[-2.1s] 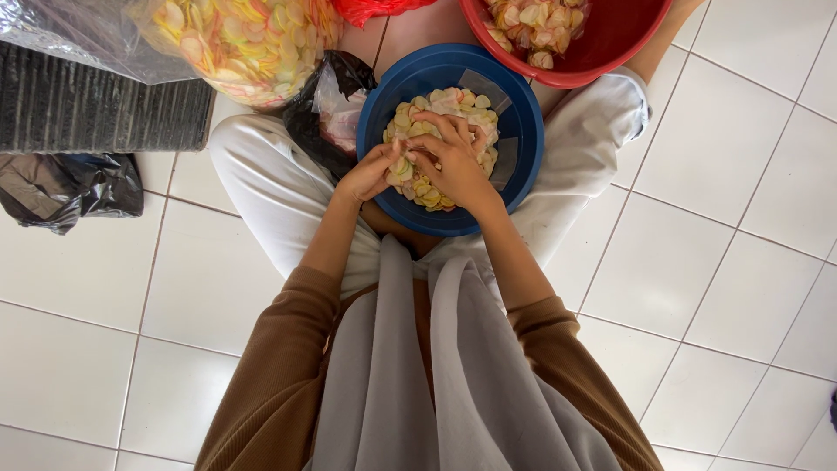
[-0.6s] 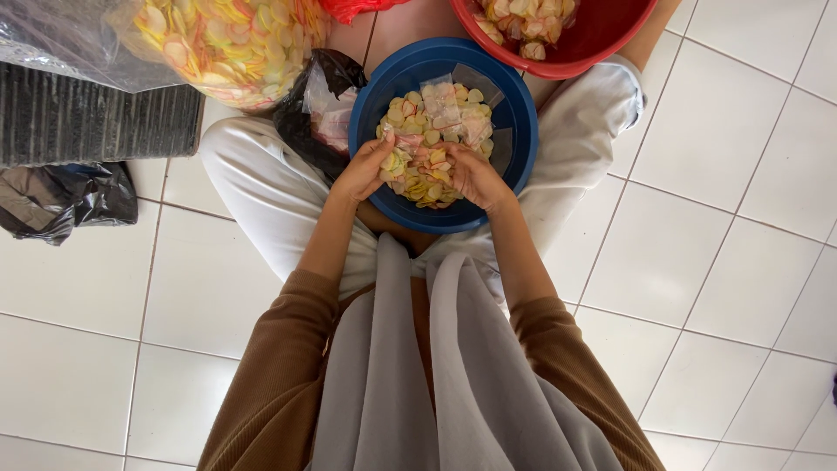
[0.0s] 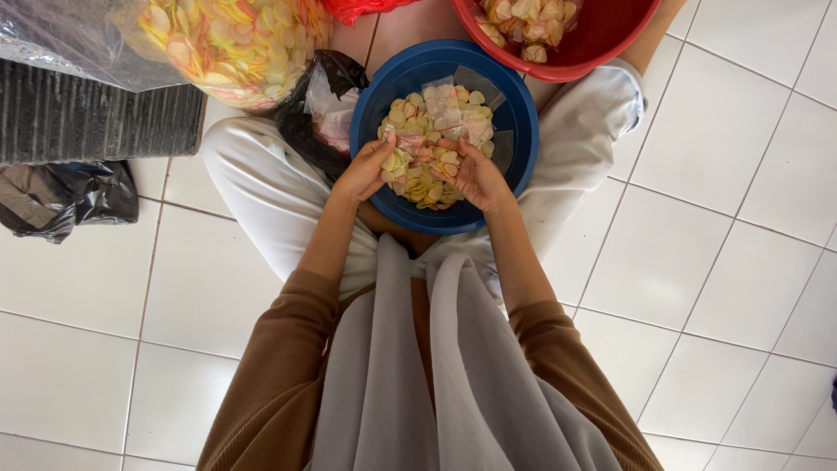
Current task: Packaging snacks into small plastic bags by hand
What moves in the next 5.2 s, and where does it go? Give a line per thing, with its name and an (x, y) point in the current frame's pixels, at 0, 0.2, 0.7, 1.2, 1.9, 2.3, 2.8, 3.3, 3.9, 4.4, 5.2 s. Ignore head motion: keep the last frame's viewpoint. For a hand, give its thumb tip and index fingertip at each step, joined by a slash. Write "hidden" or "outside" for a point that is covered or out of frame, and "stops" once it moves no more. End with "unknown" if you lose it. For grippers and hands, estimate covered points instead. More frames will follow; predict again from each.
small clear plastic bag of crackers: (395, 162) (394, 162) (396, 162) (396, 161) (392, 162) (402, 166) (421, 175) (423, 191) (428, 199) (430, 194) (430, 203)
small stack of yellowish round crackers: (447, 164) (447, 162) (447, 154) (447, 150) (442, 161) (460, 136) (451, 176) (451, 177) (447, 189) (440, 195) hidden
left hand: (396, 129)/(411, 149) (398, 127)/(416, 148) (399, 129)/(416, 148) (398, 127)/(415, 148) (390, 127)/(412, 142) (402, 139)/(421, 142) (418, 151)/(449, 131) (415, 158)/(449, 138) (419, 168)/(462, 137) (417, 164)/(454, 137) (406, 160)/(449, 191)
right hand: (459, 137)/(436, 140) (454, 145)/(440, 139) (453, 153)/(442, 134) (448, 150)/(438, 145) (439, 158)/(438, 140) (466, 139)/(477, 124) (468, 168)/(462, 150) (468, 170)/(466, 153) (458, 176)/(452, 161) (452, 182)/(446, 170) (443, 186)/(450, 180)

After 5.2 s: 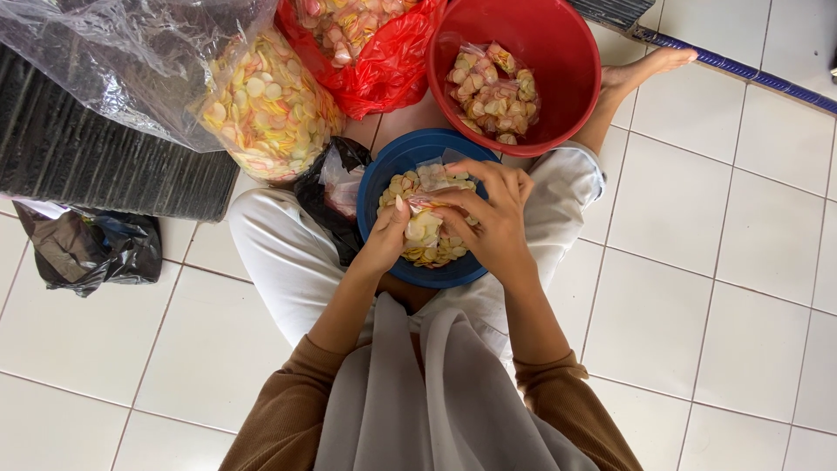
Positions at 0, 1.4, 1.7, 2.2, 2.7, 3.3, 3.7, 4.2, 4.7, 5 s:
small clear plastic bag of crackers: (422, 221) (430, 228) (428, 224) (397, 207) (393, 203) (397, 206) (399, 212) (406, 223) (408, 222) (420, 220)
left hand: (404, 192)/(438, 218) (420, 209)/(447, 200) (416, 206)/(436, 202) (413, 202)/(414, 205) (402, 193)/(407, 196) (403, 196)/(411, 200) (407, 202)/(417, 206) (386, 196)/(422, 198) (393, 204)/(418, 188) (408, 211)/(426, 187)
right hand: (431, 203)/(436, 197) (444, 206)/(442, 211) (435, 204)/(439, 203) (463, 161)/(457, 161) (432, 211)/(427, 205) (447, 196)/(432, 194) (442, 208)/(439, 183) (437, 212)/(436, 200) (448, 198)/(446, 192) (449, 196)/(436, 198)

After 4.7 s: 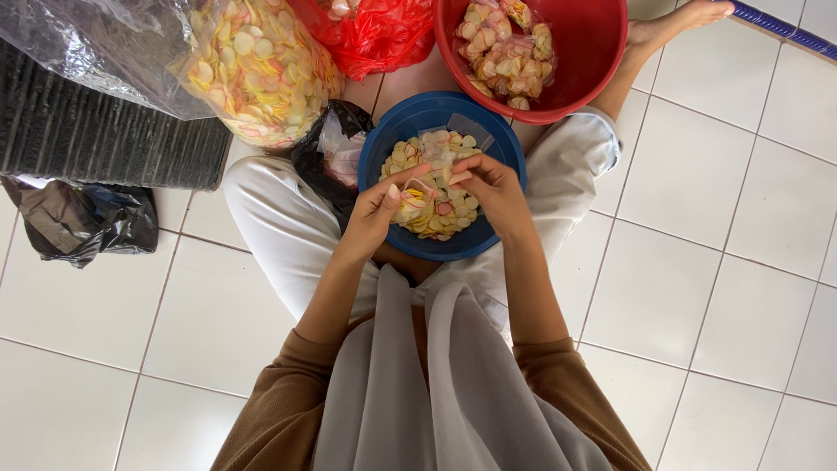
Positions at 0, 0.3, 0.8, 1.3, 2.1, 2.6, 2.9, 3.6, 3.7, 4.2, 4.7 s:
small clear plastic bag of crackers: (413, 203) (426, 203) (429, 207) (427, 219) (430, 225) (432, 219) (428, 206) (427, 206) (427, 207) (428, 197) (430, 194)
few pale pink and white round crackers: (443, 171) (443, 173) (440, 188) (429, 211) hidden hidden hidden hidden hidden hidden hidden
left hand: (397, 184)/(424, 165) (413, 193)/(432, 164) (413, 197)/(431, 163) (406, 190)/(442, 204) (424, 193)/(454, 175) (422, 187)/(430, 194) (417, 181)/(421, 195) (429, 180)/(430, 182) (432, 182)/(429, 185) (426, 166)/(422, 184) (430, 180)/(432, 184)
right hand: (455, 175)/(453, 168) (458, 177)/(445, 181) (456, 181)/(432, 178) (440, 193)/(426, 202) (437, 197)/(430, 201) (436, 192)/(433, 194) (440, 191)/(442, 185) (437, 187)/(437, 189) (441, 183)/(440, 191) (442, 184)/(437, 179) (437, 180)/(441, 181)

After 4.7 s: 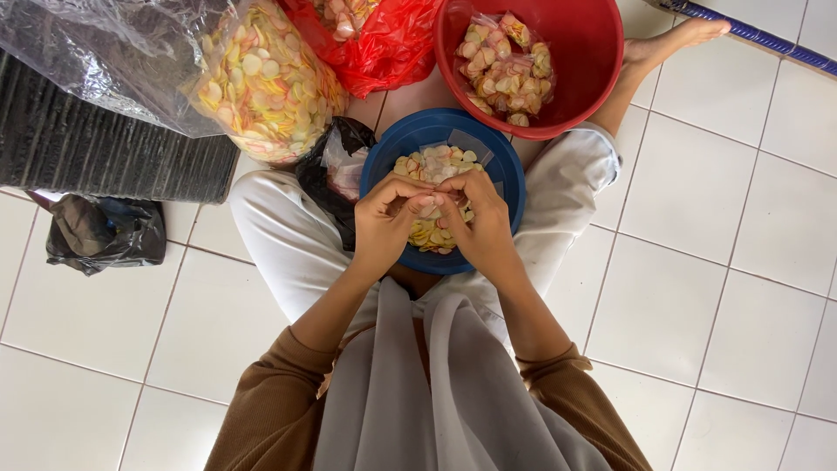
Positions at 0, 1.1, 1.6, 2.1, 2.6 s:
left hand: (429, 193)/(431, 197) (423, 203)/(423, 186) (426, 204)/(423, 184) (423, 200)/(420, 179) (419, 202)/(410, 175)
right hand: (436, 194)/(439, 194) (447, 189)/(443, 194) (439, 187)/(437, 192) (442, 188)/(445, 190) (463, 180)/(451, 186)

